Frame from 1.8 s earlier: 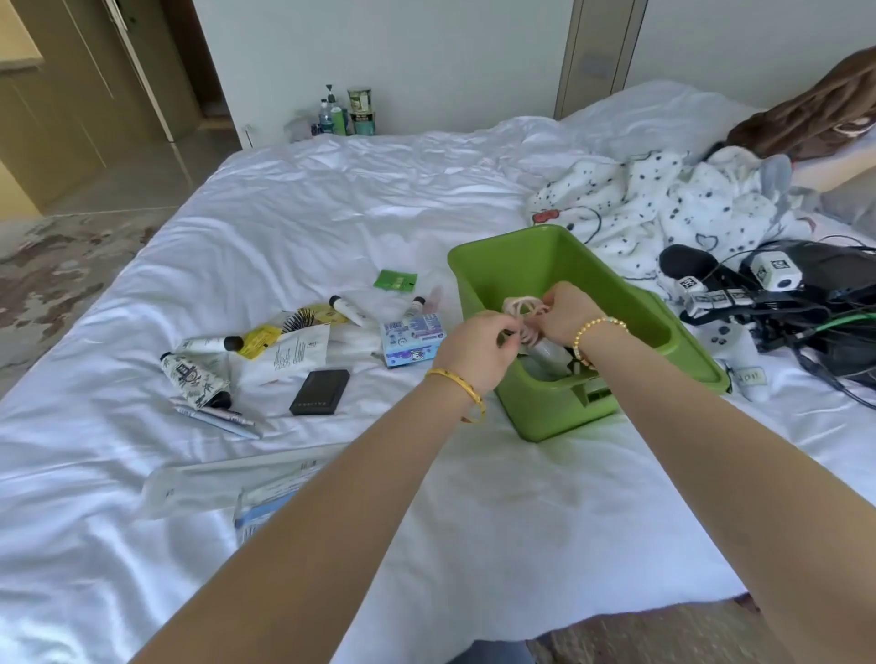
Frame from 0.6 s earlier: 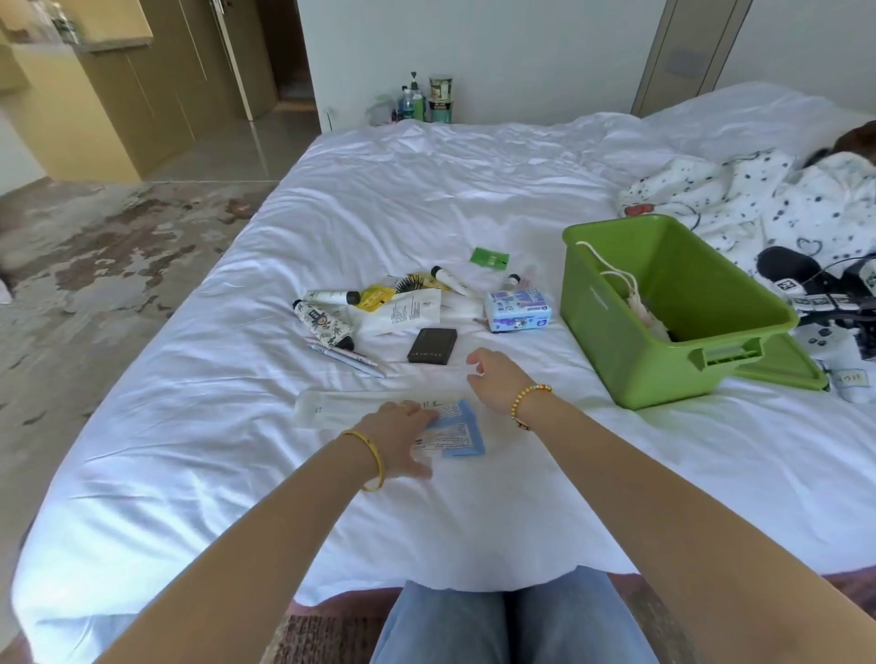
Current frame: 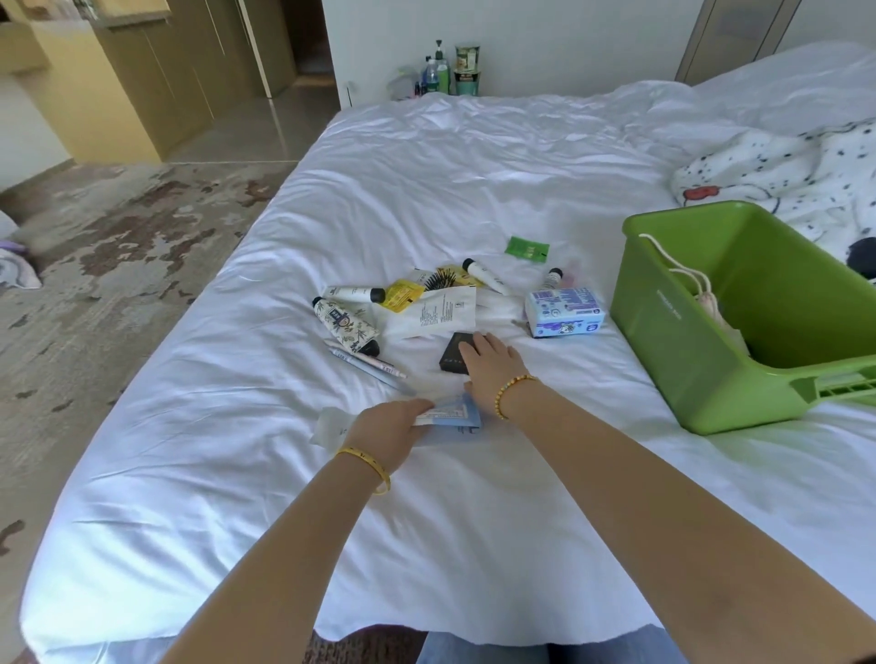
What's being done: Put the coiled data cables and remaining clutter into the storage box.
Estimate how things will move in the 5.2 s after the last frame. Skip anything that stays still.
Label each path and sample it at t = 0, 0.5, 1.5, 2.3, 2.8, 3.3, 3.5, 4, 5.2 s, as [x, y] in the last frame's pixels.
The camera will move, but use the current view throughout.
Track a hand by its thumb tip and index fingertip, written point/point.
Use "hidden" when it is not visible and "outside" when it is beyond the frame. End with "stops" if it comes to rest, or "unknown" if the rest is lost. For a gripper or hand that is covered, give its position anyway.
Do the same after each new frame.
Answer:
blue and white flat packet: [441, 415] [485, 342] [843, 328] [801, 339] stops
small flat black box: [460, 352] [513, 313] hidden hidden hidden hidden hidden hidden hidden
long translucent white packet: [383, 426] [383, 426] [383, 426] [407, 427] [372, 426] [415, 357] [457, 325] [741, 280] [752, 324]
white pen: [368, 360] [368, 360] [368, 360] [368, 360] [367, 360] [458, 264] [580, 222] [847, 272] hidden
left hand: [426, 414]/[435, 392] [463, 353]/[457, 356] [773, 349]/[746, 364] [412, 449]/[417, 426] [347, 417]/[364, 415] [351, 389]/[360, 381] [429, 348]/[431, 379] [718, 282]/[725, 286] [480, 340]/[493, 325]
right hand: [469, 378]/[464, 339] [519, 318]/[528, 317] [839, 350]/[803, 323] [476, 392]/[462, 375] [389, 392]/[403, 384] [494, 301]/[486, 308] [624, 271]/[612, 279] outside/[846, 323] [594, 332]/[577, 276]

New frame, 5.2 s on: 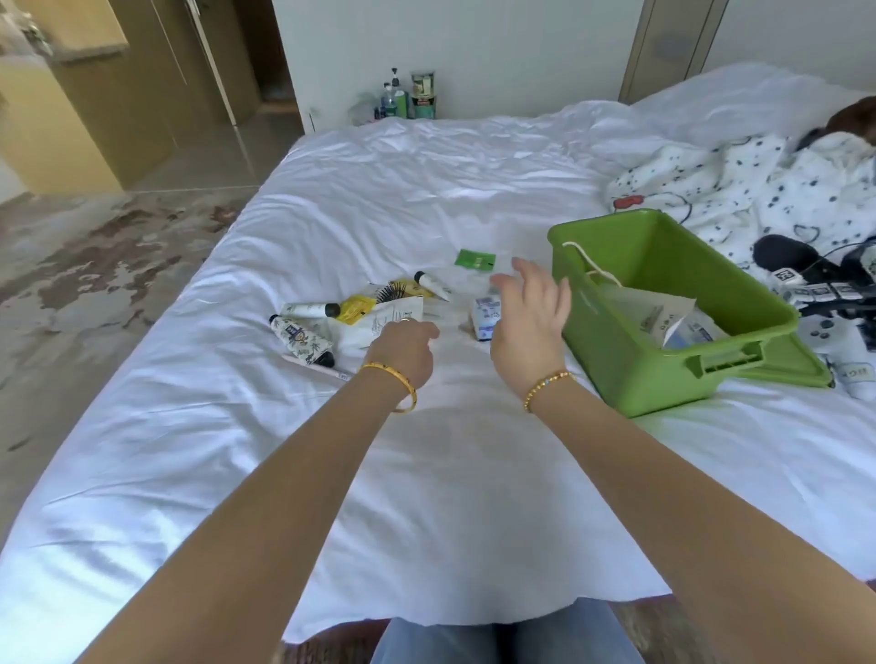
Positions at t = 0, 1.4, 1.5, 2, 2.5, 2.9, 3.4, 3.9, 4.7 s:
thin pale pen-like stick: [318, 368] [345, 378] [346, 378] [394, 351] [635, 285] [648, 259] hidden hidden hidden
white packet with printed text: [387, 318] [402, 365] [401, 366] [446, 310] [661, 315] [649, 324] stops
wooden hairbrush: [390, 294] [390, 294] [390, 294] [390, 294] [390, 294] [390, 294] [390, 294] [391, 302] [398, 318]
left hand: [420, 344]/[434, 330] [356, 409]/[348, 391] [340, 404]/[332, 383] [397, 354]/[392, 344] [645, 283]/[640, 269] [671, 262]/[650, 249] [591, 291]/[588, 286] [403, 344]/[392, 314] [395, 334]/[382, 345]
right hand: [515, 329]/[499, 280] [444, 371]/[441, 344] [433, 388]/[432, 349] [484, 319]/[487, 316] [698, 309]/[702, 312] [716, 294]/[711, 315] [651, 287]/[625, 274] [511, 348]/[503, 299] [491, 336]/[481, 305]

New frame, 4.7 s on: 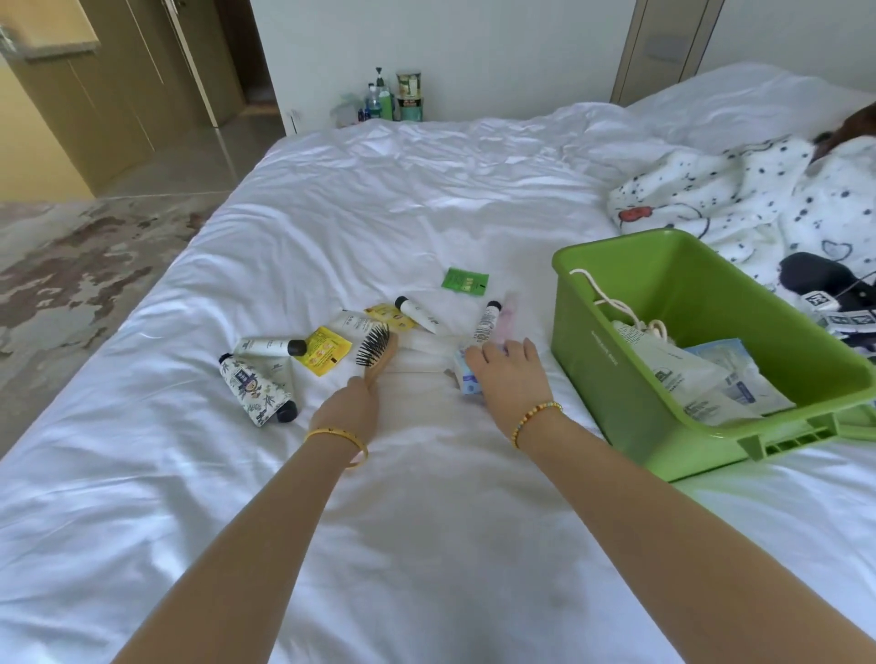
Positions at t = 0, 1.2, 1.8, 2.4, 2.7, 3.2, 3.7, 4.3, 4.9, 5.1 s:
blue tissue pack: [482, 366] [715, 347] stops
keychain with yellow charm: hidden hidden [496, 374] [447, 376] [445, 374] [417, 358] [592, 292] hidden hidden hidden
slim white wrapped packet: [422, 356] [422, 356] [422, 356] [422, 356] [417, 355] [446, 347] [669, 228] [716, 317] [739, 334] [739, 334]
left hand: [369, 378]/[355, 390] [547, 344]/[540, 310] [476, 391]/[474, 361] [420, 370]/[417, 385] [418, 366]/[420, 381] [391, 332]/[404, 335] [550, 269]/[573, 263] [660, 358]/[646, 345] [620, 322]/[616, 313] [517, 339]/[518, 319]
right hand: [484, 381]/[472, 342] [635, 339]/[598, 300] [519, 375]/[522, 350] [469, 358]/[459, 338] [462, 368]/[471, 343] [470, 357]/[483, 349] [701, 276]/[697, 259] [763, 354]/[756, 331] [657, 319]/[637, 303] [570, 338]/[539, 322]

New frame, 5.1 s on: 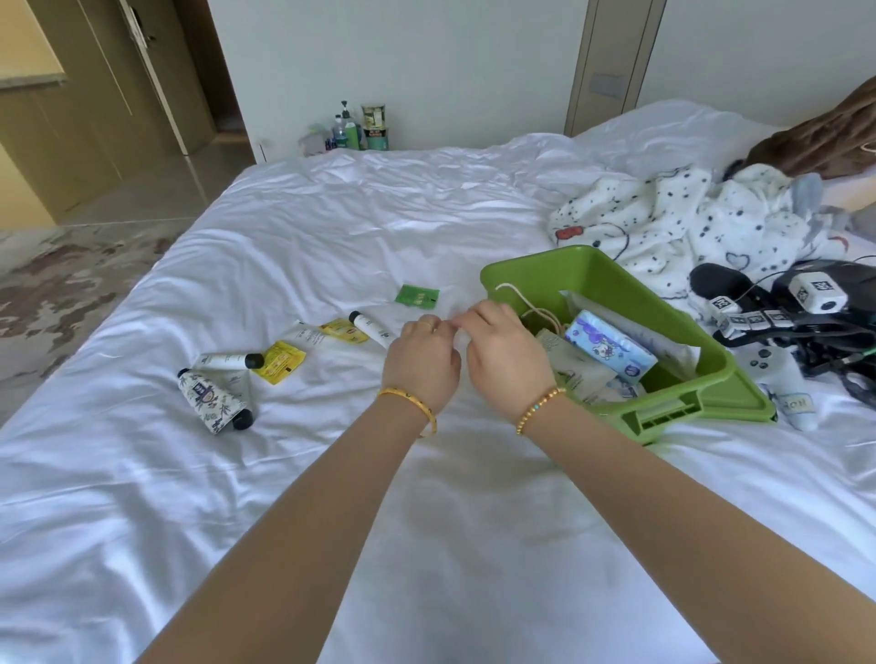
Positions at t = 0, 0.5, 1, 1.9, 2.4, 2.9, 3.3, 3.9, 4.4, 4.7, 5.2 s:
white tube with black cap: [432, 341] [432, 341] [429, 352] [601, 263] [635, 293] [609, 320] [637, 334] stops
small white sachet: [307, 337] [307, 337] [323, 347] [567, 226] [575, 334] [555, 326] [561, 360] stops
patterned hand cream tube: [209, 400] [209, 400] [209, 400] [209, 400] [209, 400] [209, 400] [209, 400] [203, 396] [199, 401] [214, 375] [496, 300]
pale green tube with black cap: [238, 394] [238, 394] [238, 394] [238, 394] [238, 394] [238, 394] [238, 394] [238, 394] [241, 397] [290, 387] [555, 269]
left hand: [443, 343]/[446, 326] [400, 381]/[398, 349] [375, 386]/[386, 355] [518, 239]/[540, 211] [537, 350]/[540, 336] [592, 330]/[574, 353] [383, 317]/[395, 313] [218, 413]/[190, 407] [195, 414]/[192, 421] [203, 397]/[208, 398] [466, 306]/[477, 309]
right hand: [481, 338]/[458, 327] [432, 363]/[446, 331] [442, 367]/[442, 347] [598, 275]/[595, 269] [652, 308]/[657, 285] [634, 334]/[607, 323] [472, 321]/[452, 316] [277, 400]/[279, 390] [256, 409]/[277, 401] [297, 373]/[317, 381] [559, 261]/[568, 255]

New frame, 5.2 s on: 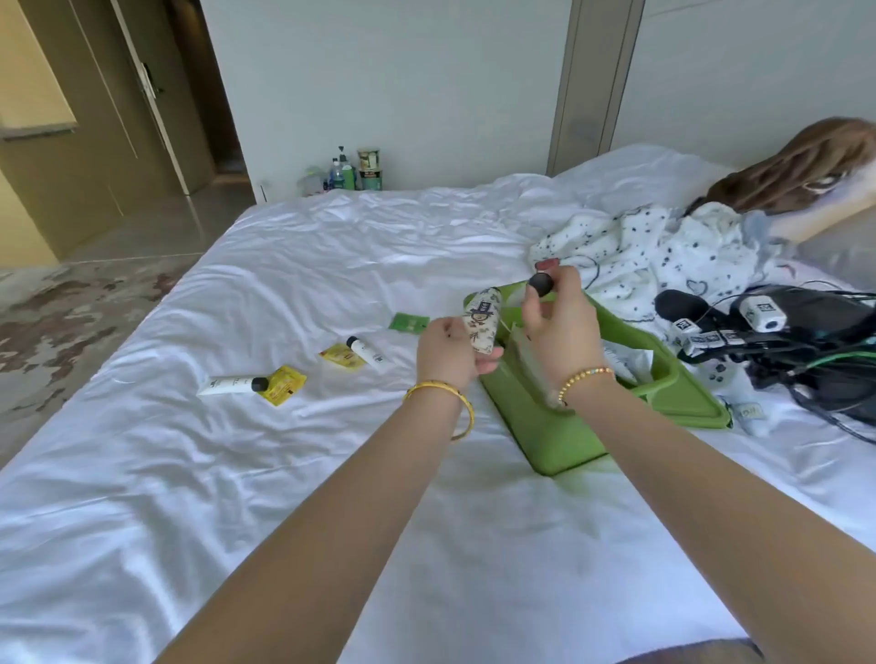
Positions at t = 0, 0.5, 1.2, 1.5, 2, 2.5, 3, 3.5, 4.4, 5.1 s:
patterned hand cream tube: [482, 320] [517, 344] [515, 336] stops
pale green tube with black cap: [530, 293] [559, 326] stops
white tube with black cap: [234, 386] [234, 386] [234, 386] [234, 386] [244, 410] [329, 354] [529, 340] hidden hidden hidden
yellow tea bag sachet: [282, 385] [282, 385] [282, 385] [282, 385] [288, 396] [386, 355] [558, 327] [520, 351] stops
left hand: [455, 325]/[465, 329] [504, 353]/[512, 353] [271, 410]/[267, 372] [232, 413]/[234, 372] [243, 410]/[251, 395] [338, 360]/[321, 362] [535, 331]/[516, 290] [483, 343]/[478, 348] [325, 391]/[339, 354] [330, 378]/[340, 355]
right hand: [532, 286]/[539, 281] [587, 353]/[567, 323] [346, 396]/[338, 369] [313, 412]/[292, 371] [317, 401]/[311, 397] [404, 374]/[406, 371] [583, 370]/[593, 322] [565, 356]/[536, 325] [379, 371]/[391, 352] [406, 380]/[404, 373]

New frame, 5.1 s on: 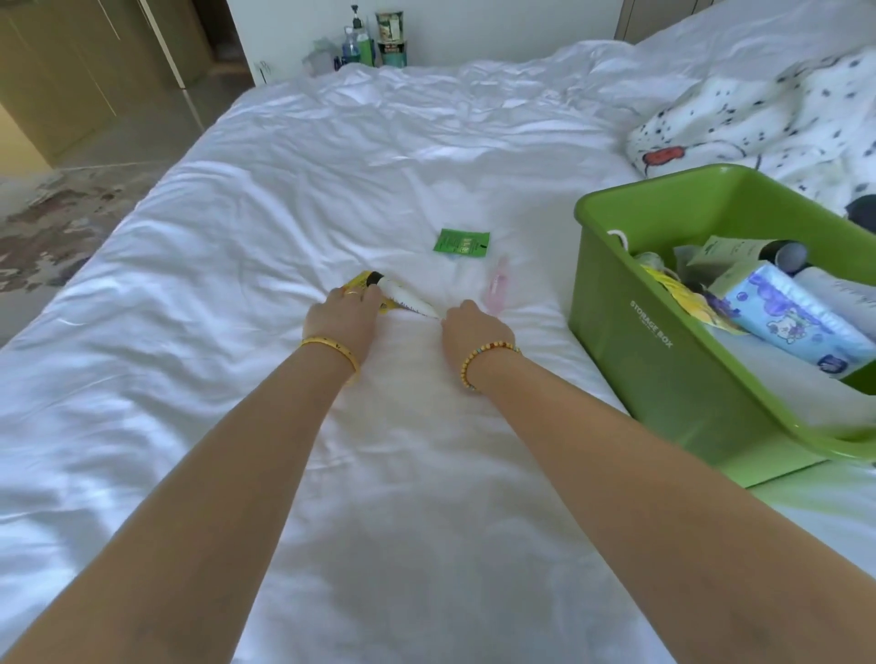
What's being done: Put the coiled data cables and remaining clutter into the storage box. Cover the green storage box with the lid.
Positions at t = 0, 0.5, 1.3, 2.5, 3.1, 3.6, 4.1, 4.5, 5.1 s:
yellow tea bag sachet: [370, 290] [379, 293] [672, 172] [702, 254] stops
white tube with black cap: [404, 294] [404, 290] [761, 140] [756, 257] [756, 257] [756, 257] hidden hidden hidden
green tea bag sachet: [461, 242] [461, 242] [461, 242] [461, 242] [468, 245] [438, 210] [802, 152] [752, 228] [695, 313]
small pink spray bottle: [497, 285] [497, 285] [497, 285] [497, 285] [497, 256] [475, 248] outside [820, 304] [820, 304]
left hand: [351, 323]/[364, 289] [350, 305]/[368, 295] [707, 220]/[688, 102] [425, 286]/[428, 251] [441, 254]/[451, 247] [430, 200]/[421, 225] [758, 190]/[740, 190] [723, 339]/[700, 318] [686, 333]/[614, 236]
right hand: [460, 330]/[455, 317] [433, 297]/[434, 298] [867, 193]/[852, 171] [487, 291]/[506, 278] [502, 270]/[504, 277] [492, 275]/[487, 268] [874, 194]/outside outside outside

